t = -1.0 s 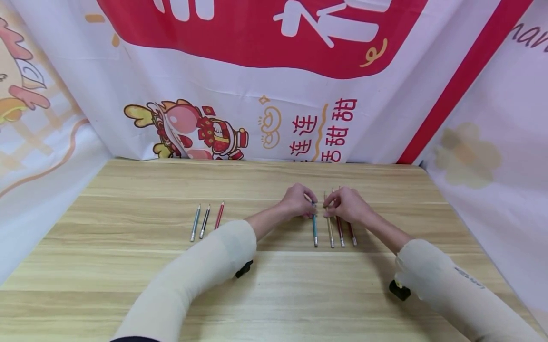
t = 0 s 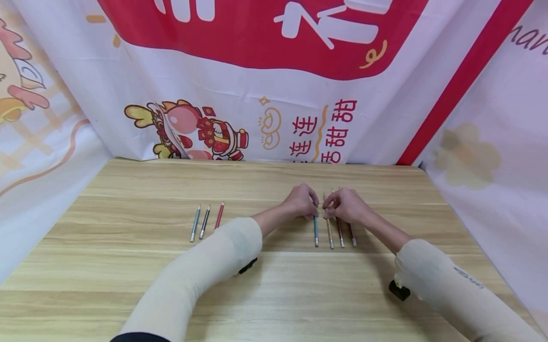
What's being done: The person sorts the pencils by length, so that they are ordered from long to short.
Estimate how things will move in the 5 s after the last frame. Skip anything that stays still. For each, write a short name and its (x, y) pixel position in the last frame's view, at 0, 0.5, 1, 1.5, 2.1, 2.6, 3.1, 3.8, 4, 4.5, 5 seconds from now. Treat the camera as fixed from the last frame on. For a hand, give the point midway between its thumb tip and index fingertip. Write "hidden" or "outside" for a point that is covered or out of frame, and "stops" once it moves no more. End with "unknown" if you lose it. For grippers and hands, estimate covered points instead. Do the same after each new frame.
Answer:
left hand: (313, 211) (313, 211) (313, 211) (312, 212) (299, 207) (281, 204) (261, 203) (238, 201) (232, 199) (217, 196) (206, 202)
right hand: (319, 211) (319, 211) (319, 211) (321, 208) (314, 204) (303, 205) (292, 207) (278, 208) (274, 209) (262, 210) (241, 215)

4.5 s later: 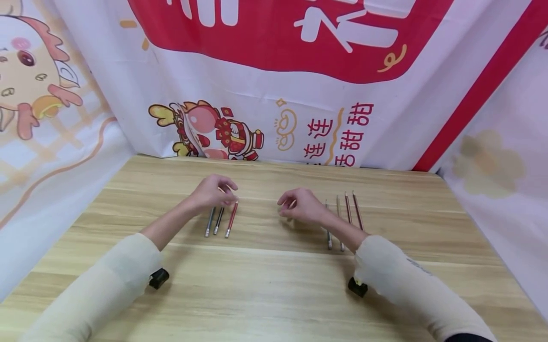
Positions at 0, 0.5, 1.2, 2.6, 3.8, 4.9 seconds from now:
short red pencil: (232, 219) (232, 219) (232, 219) (251, 216) (268, 210) (303, 211)
left hand: (233, 195) (221, 199) (218, 201) (220, 200) (215, 199) (214, 209)
right hand: (276, 210) (255, 213) (235, 209) (238, 211) (252, 203) (283, 202)

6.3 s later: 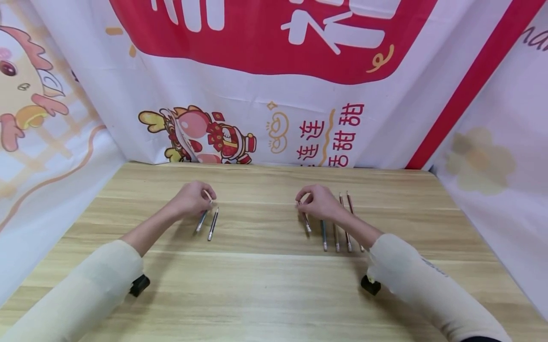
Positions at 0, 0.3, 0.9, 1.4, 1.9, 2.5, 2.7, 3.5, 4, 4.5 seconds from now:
short red pencil: (305, 218) (308, 218) (308, 223) (311, 226) (313, 228) stops
shorter teal pencil: (203, 219) (212, 215) (234, 213) (249, 214) (263, 220) (281, 224) (286, 226) (296, 229) (298, 231) (300, 231)
left hand: (210, 205) (218, 201) (237, 199) (252, 201) (265, 208) (281, 211) (286, 212) (296, 217) (298, 218) (301, 219)
right hand: (293, 205) (296, 205) (300, 209) (302, 212) (303, 215) stops

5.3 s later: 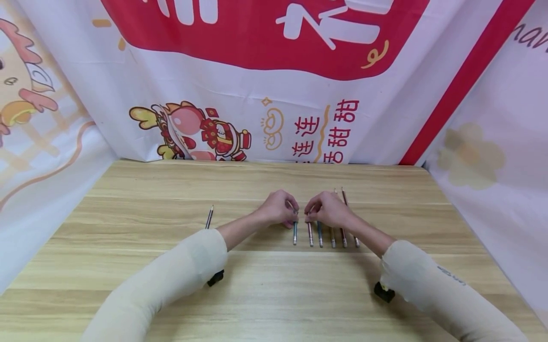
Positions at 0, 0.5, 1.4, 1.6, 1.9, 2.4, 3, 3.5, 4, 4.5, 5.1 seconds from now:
short black pencil: (209, 219) (209, 219) (209, 219) (209, 219) (209, 219) (207, 223) (208, 222) (208, 223) (216, 220) (225, 218) (240, 218)
left hand: (294, 216) (277, 211) (227, 206) (220, 206) (213, 208) (212, 213) (211, 212) (211, 211) (219, 210) (227, 209) (242, 208)
right hand: (301, 216) (297, 213) (287, 218) stops

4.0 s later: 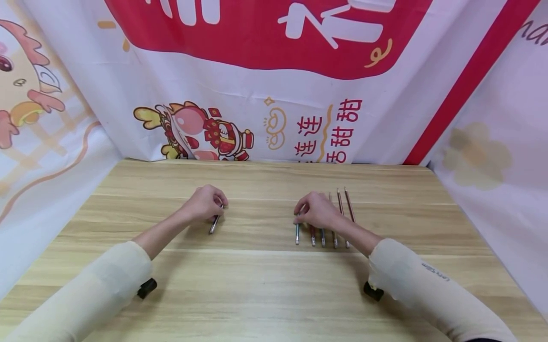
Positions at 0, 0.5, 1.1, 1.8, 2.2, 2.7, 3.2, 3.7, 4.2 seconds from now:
short black pencil: (217, 219) (225, 217) (240, 217) (258, 218) (267, 220) (278, 224) (282, 226) stops
left hand: (221, 209) (229, 208) (244, 208) (260, 209) (268, 211) (278, 214) (282, 216) stops

